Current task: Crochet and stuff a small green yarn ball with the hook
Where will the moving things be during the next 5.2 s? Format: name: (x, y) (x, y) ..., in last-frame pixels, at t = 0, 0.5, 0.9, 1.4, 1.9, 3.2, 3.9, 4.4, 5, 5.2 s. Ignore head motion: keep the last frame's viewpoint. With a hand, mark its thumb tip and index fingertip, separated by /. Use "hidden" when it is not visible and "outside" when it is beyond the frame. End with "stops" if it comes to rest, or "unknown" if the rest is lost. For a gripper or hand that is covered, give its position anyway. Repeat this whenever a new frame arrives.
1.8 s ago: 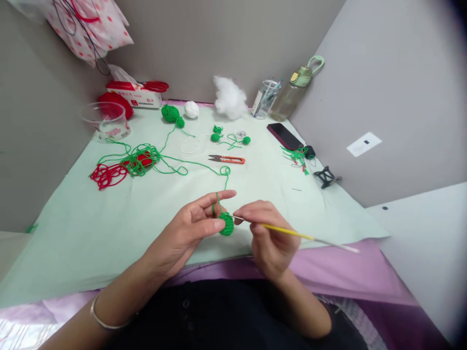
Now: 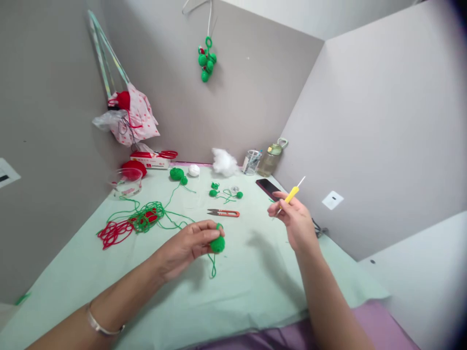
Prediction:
yellow crochet hook: (290, 195) (253, 210) stops
small green crocheted ball in progress: (217, 243) (220, 218) (220, 213) (229, 205) (218, 214) (207, 215) (209, 219) (211, 218) (208, 224) (211, 232)
left hand: (223, 231)/(222, 235) (226, 210)/(224, 214) (213, 213)/(214, 218) (215, 229)/(224, 216) (202, 211)/(204, 205) (207, 220)/(208, 216) (208, 223)/(211, 218) (209, 223)/(208, 222) (205, 224)/(205, 225) (208, 232)/(209, 234)
right hand: (278, 198)/(273, 196) (220, 220)/(218, 209) (220, 217)/(224, 214) (228, 206)/(228, 202) (217, 215)/(216, 210) (217, 215)/(218, 222) (212, 222)/(220, 232) (214, 221)/(220, 228) (219, 237)/(213, 226) (234, 195)/(231, 185)

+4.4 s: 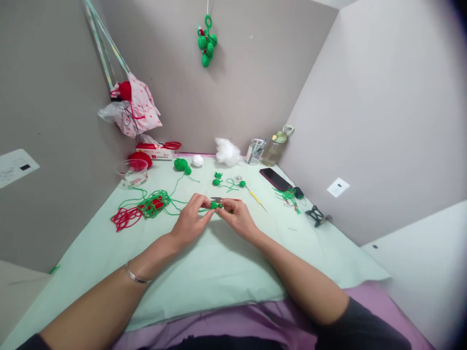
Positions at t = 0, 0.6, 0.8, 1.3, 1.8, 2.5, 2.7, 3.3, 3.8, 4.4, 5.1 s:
small green crocheted ball in progress: (214, 205) (211, 211) (214, 218) (219, 217) (219, 217) (219, 217) (219, 217) (219, 218) (220, 200) (217, 205) (208, 202)
large clump of white stuffing: (228, 153) (228, 153) (228, 153) (223, 151) (203, 168) (217, 148) (222, 156) stops
small tuft of white stuffing: hidden hidden hidden hidden hidden (185, 176) (180, 184) (194, 212) (207, 211) (206, 215) (198, 206)
left hand: (212, 209)/(210, 209) (208, 210)/(208, 211) (211, 218)/(212, 220) (208, 207)/(211, 207) (192, 180)/(174, 167) (174, 173)/(176, 174) (181, 181)/(180, 177) (201, 188)/(203, 205) (207, 206)/(206, 205) (218, 210)/(220, 202) (212, 206)/(210, 201)
right hand: (216, 207)/(222, 214) (221, 221)/(215, 211) (235, 182)/(232, 173) (222, 152)/(228, 147) (215, 169)/(211, 166) (218, 147)/(219, 137) (211, 148)/(213, 137) (219, 219)/(217, 214) (221, 202)/(218, 197) (219, 208)/(212, 196) (225, 197)/(228, 207)

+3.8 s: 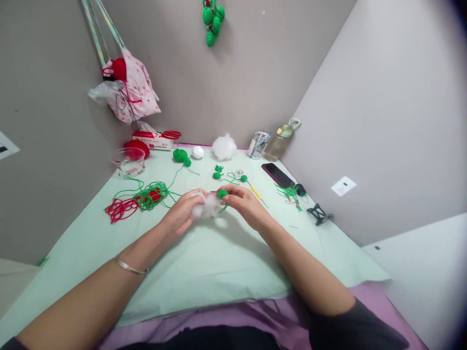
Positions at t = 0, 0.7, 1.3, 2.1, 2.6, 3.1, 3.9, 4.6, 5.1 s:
small green crocheted ball in progress: (222, 194) (219, 200) (209, 196) (212, 208) (223, 195) (224, 199) (220, 202) hidden hidden
small tuft of white stuffing: (208, 206) (206, 210) (198, 200) (203, 204) (207, 199) (211, 205) (209, 203) (209, 202) (205, 203)
left hand: (208, 201)/(207, 199) (219, 206)/(222, 197) (213, 200)/(210, 195) (204, 189)/(216, 189) (213, 193)/(209, 190) (217, 203)/(214, 197) (211, 206)/(210, 203) (209, 202)/(200, 203) (210, 203)/(206, 201)
right hand: (222, 197)/(220, 192) (220, 203)/(213, 190) (228, 192)/(230, 202) (217, 209)/(219, 214) (224, 193)/(233, 202) (222, 202)/(223, 207) (221, 207)/(219, 210) (212, 203)/(217, 213) (210, 202)/(220, 210)

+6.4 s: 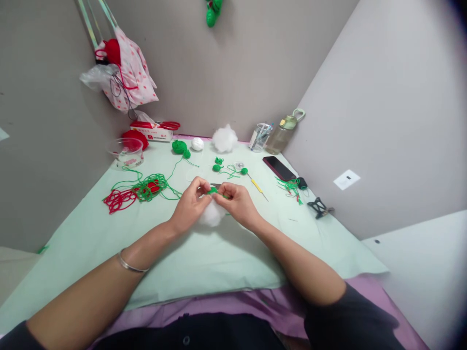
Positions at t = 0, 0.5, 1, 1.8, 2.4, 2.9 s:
right hand: (213, 195)/(223, 201) (218, 203)/(217, 203) (218, 198)/(223, 198) (214, 200)/(215, 204) (217, 194)/(225, 200) (216, 200)/(219, 201)

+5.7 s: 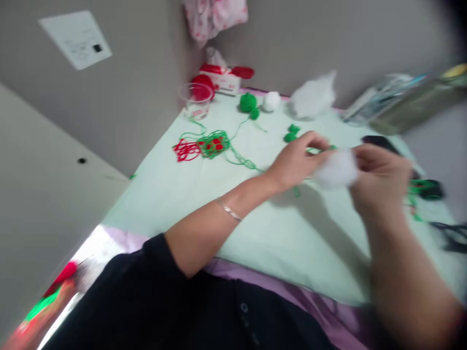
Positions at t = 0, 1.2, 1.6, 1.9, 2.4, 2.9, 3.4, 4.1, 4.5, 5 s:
small green crocheted ball in progress: (330, 149) (337, 147) (339, 147) (337, 147) (319, 146) (323, 143) (339, 147) (321, 145) (324, 150) (344, 148)
small tuft of white stuffing: (336, 169) (321, 171) (327, 174) (325, 170) (310, 168) (310, 167) (326, 168) (307, 171) (310, 169) (328, 170)
left hand: (333, 150)/(329, 150) (337, 152)/(321, 147) (340, 154)/(327, 149) (337, 155)/(321, 149) (314, 151)/(308, 146) (320, 148)/(310, 145) (345, 155)/(328, 148) (325, 147)/(309, 144) (328, 153)/(309, 149) (354, 154)/(326, 150)

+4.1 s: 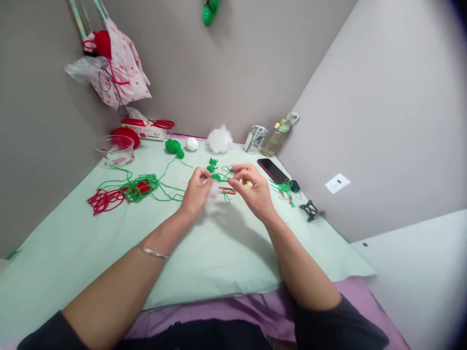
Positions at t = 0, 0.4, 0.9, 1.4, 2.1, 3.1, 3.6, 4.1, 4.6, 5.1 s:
small green crocheted ball in progress: (216, 177) (218, 180) (226, 178) (220, 182) (222, 178) (218, 181) (225, 179) (221, 181) (220, 179) (225, 177)
small tuft of white stuffing: (213, 196) (213, 195) (222, 194) (217, 198) (222, 193) (216, 198) (222, 195) (217, 195) (218, 194) (224, 193)
left hand: (218, 178)/(210, 178) (219, 182)/(210, 181) (228, 182)/(219, 180) (220, 186)/(213, 184) (224, 183)/(217, 181) (218, 185)/(212, 181) (229, 182)/(218, 181) (221, 181)/(214, 183) (223, 184)/(215, 179) (227, 181)/(218, 180)
right hand: (228, 181)/(233, 187) (222, 188)/(225, 188) (227, 185)/(233, 191) (225, 191)/(228, 193) (228, 184)/(229, 189) (222, 193)/(224, 193) (227, 183)/(232, 188) (224, 187)/(228, 190) (224, 185)/(227, 191) (228, 183)/(231, 189)

